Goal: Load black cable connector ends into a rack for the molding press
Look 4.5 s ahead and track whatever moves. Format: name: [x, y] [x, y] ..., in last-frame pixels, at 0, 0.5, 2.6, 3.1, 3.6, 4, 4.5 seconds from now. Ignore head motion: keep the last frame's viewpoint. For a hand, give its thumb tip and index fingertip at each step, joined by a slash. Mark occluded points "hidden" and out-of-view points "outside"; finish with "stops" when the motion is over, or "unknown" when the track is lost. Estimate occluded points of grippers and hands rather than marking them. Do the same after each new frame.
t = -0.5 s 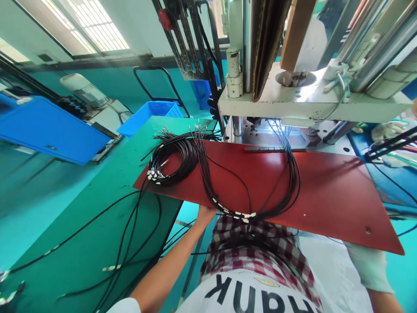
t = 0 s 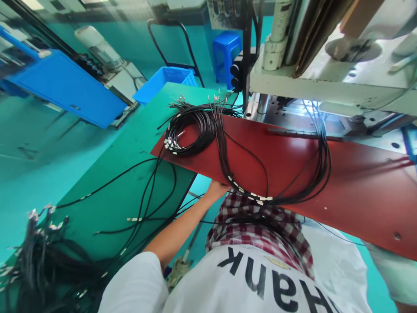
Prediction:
black cable with white label: hidden hidden [154, 237] [164, 230] [123, 207] [131, 212] [186, 178]
left hand: [236, 185]/[233, 177] [244, 197]/[249, 198] [66, 202]/[64, 210] [156, 245]/[153, 247] [69, 266]/[86, 261] [87, 266]/[99, 269] [155, 219]/[164, 223]

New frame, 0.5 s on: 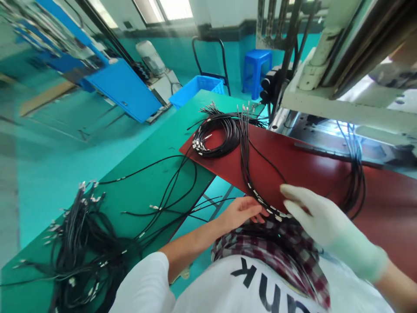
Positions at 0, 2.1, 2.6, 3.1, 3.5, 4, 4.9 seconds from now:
black cable with white label: hidden [170, 227] [179, 223] [152, 194] [159, 200] [208, 178] [209, 177]
left hand: [265, 207]/[267, 210] [111, 180]/[109, 186] [173, 235]/[169, 236] [109, 234]/[120, 234] [120, 238]/[127, 244] [179, 210]/[185, 215] [180, 215]/[187, 213]

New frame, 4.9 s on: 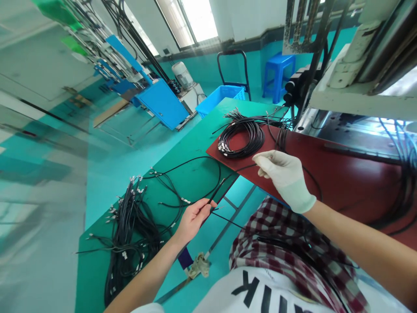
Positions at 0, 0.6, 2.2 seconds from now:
black cable with white label: [235, 174] [234, 177] [257, 185]
left hand: [209, 206]/[214, 206] [209, 206]/[213, 204] [254, 187]/[262, 181]
right hand: [256, 157]/[255, 161] [253, 164]/[253, 157] [283, 191]/[277, 185]

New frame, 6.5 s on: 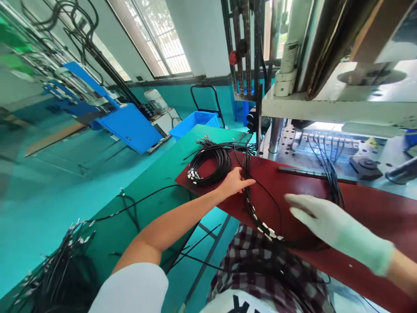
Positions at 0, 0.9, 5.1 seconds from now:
left hand: [253, 180]/[243, 170] [210, 150]/[211, 147] [192, 258]/[208, 255]
right hand: [284, 204]/[278, 193] [241, 175]/[240, 169] unknown

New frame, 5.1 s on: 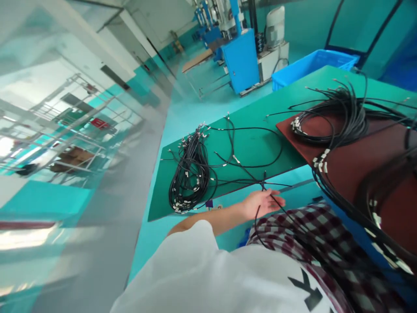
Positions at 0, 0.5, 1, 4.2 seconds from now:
black cable with white label: [277, 202] [285, 190] [343, 224] [310, 79]
left hand: [272, 192]/[284, 200] [295, 203]/[300, 212] [351, 234]/[342, 241] [320, 84]/[317, 89]

